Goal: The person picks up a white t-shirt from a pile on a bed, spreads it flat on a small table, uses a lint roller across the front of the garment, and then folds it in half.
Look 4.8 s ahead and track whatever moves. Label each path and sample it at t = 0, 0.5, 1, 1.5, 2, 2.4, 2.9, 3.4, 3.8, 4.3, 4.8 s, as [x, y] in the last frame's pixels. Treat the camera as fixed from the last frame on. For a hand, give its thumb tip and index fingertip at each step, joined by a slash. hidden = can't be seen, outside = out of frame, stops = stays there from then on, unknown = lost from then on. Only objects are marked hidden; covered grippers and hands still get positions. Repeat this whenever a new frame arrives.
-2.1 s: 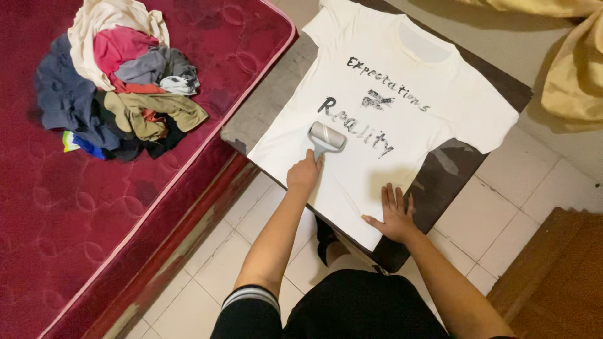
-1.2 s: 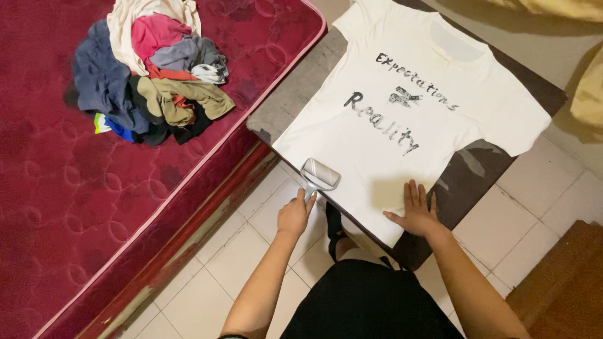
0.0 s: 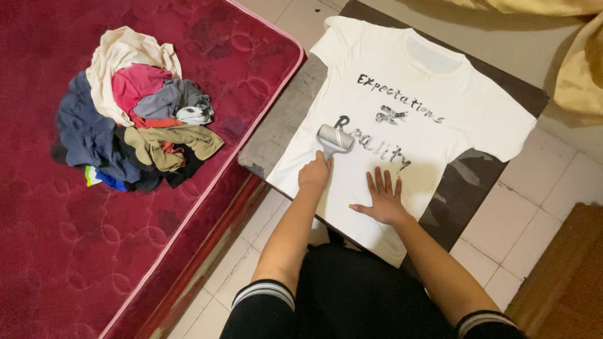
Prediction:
gray-handled lint roller: [334, 142] [319, 175] [303, 201] [297, 173] [315, 131] [306, 145] [287, 187] [281, 179] [282, 179] [272, 174] [293, 197]
left hand: [332, 159]/[321, 162] [315, 195]/[304, 197] [297, 222]/[286, 222] [293, 191]/[282, 192] [313, 144]/[302, 149] [303, 162]/[292, 165] [286, 206]/[275, 210] [297, 202]/[289, 202] [256, 208]/[251, 195] [250, 164]/[255, 158] [275, 177]/[276, 174]
right hand: [352, 209]/[370, 173] [350, 200]/[369, 172] [334, 188]/[345, 161] [332, 189]/[344, 162] [333, 188]/[343, 161] [333, 187]/[344, 161] [335, 188]/[348, 162] [296, 203]/[295, 197] [291, 193]/[295, 198] [275, 189]/[284, 184] [302, 206]/[310, 212]

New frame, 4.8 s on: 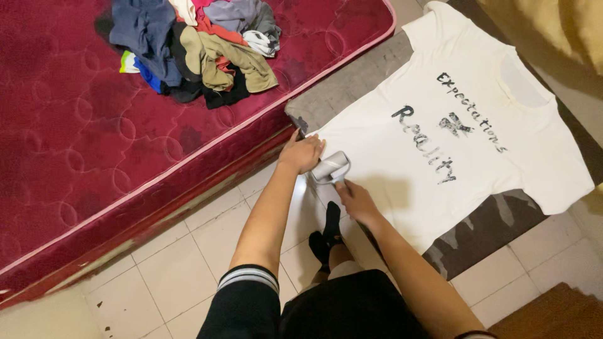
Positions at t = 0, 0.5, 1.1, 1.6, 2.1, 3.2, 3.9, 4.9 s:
gray-handled lint roller: [332, 169] [331, 166] [369, 227] [357, 200] [394, 253] [413, 284] [418, 292] [328, 156]
left hand: [322, 143]/[320, 141] [323, 149]/[319, 142] [346, 175]/[319, 135] [347, 179]/[348, 155] [358, 205]/[342, 160] [398, 244]/[388, 201] [393, 253]/[384, 210] [275, 192]/[273, 181]
right hand: [338, 183]/[340, 192] [332, 174]/[338, 171] [376, 243]/[382, 236] [360, 212]/[360, 213] [400, 266]/[401, 257] [414, 296]/[408, 285] [425, 305]/[418, 308] [327, 176]/[330, 181]

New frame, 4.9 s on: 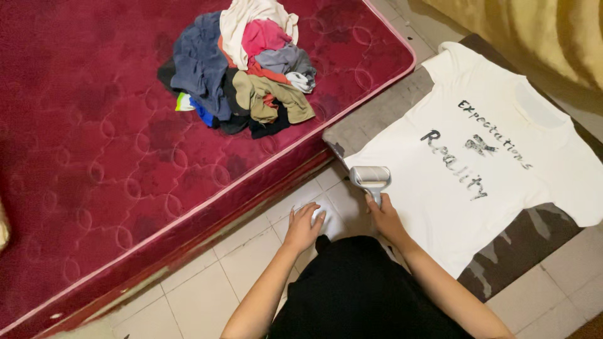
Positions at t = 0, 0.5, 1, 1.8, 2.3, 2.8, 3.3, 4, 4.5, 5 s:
gray-handled lint roller: [371, 180] [366, 140] [349, 86] [341, 64] stops
white printed t-shirt: [470, 154] [470, 154] [470, 154] [470, 154] [470, 154] [470, 154] [470, 154] [459, 159] [499, 148] [459, 151]
left hand: [324, 216]/[319, 207] [315, 177]/[313, 169] [318, 124]/[316, 116] [326, 102]/[329, 92] [389, 155]/[399, 147] [431, 188]/[438, 175] [540, 223]/[556, 210] [565, 234]/[562, 229] [569, 190]/[561, 183] [470, 160]/[471, 145]
right hand: [370, 198]/[371, 203] [361, 158]/[368, 166] [342, 109]/[355, 113] [339, 102]/[346, 103] [422, 182]/[435, 187] [460, 213]/[478, 215] [571, 223]/[571, 227] outside/[599, 223] outside [500, 162]/[512, 153]

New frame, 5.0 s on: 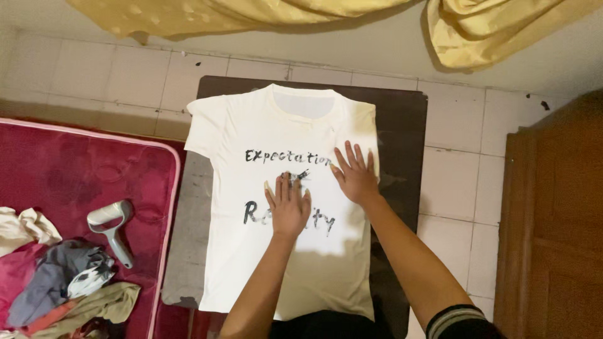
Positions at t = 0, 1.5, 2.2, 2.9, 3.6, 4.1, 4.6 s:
white printed t-shirt: [291, 198] [295, 190] [298, 198] [305, 195] [308, 178] [307, 221] [302, 218]
left hand: [305, 197]/[296, 181] [208, 137]/[207, 140] [272, 173]/[268, 162] [273, 114]/[255, 100] [242, 78]/[247, 80] [239, 198]/[238, 196] [291, 191]/[292, 172]
right hand: [332, 169]/[336, 149] [213, 112]/[219, 106] [305, 130]/[306, 126] [370, 131]/[388, 121] [413, 110]/[417, 109] [381, 228]/[380, 221] [303, 200]/[308, 181]

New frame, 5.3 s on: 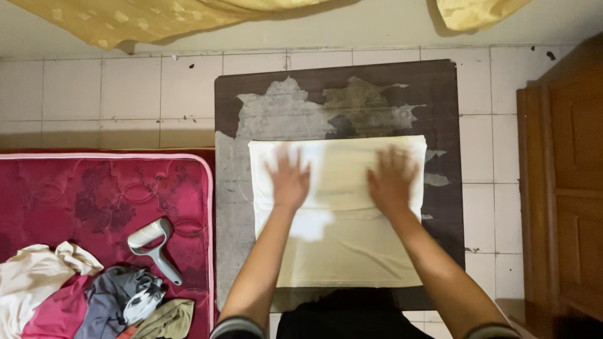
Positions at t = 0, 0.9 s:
left hand: [308, 169]/[297, 150] [275, 161]/[269, 140]
right hand: [369, 171]/[380, 150] [403, 155]/[409, 147]

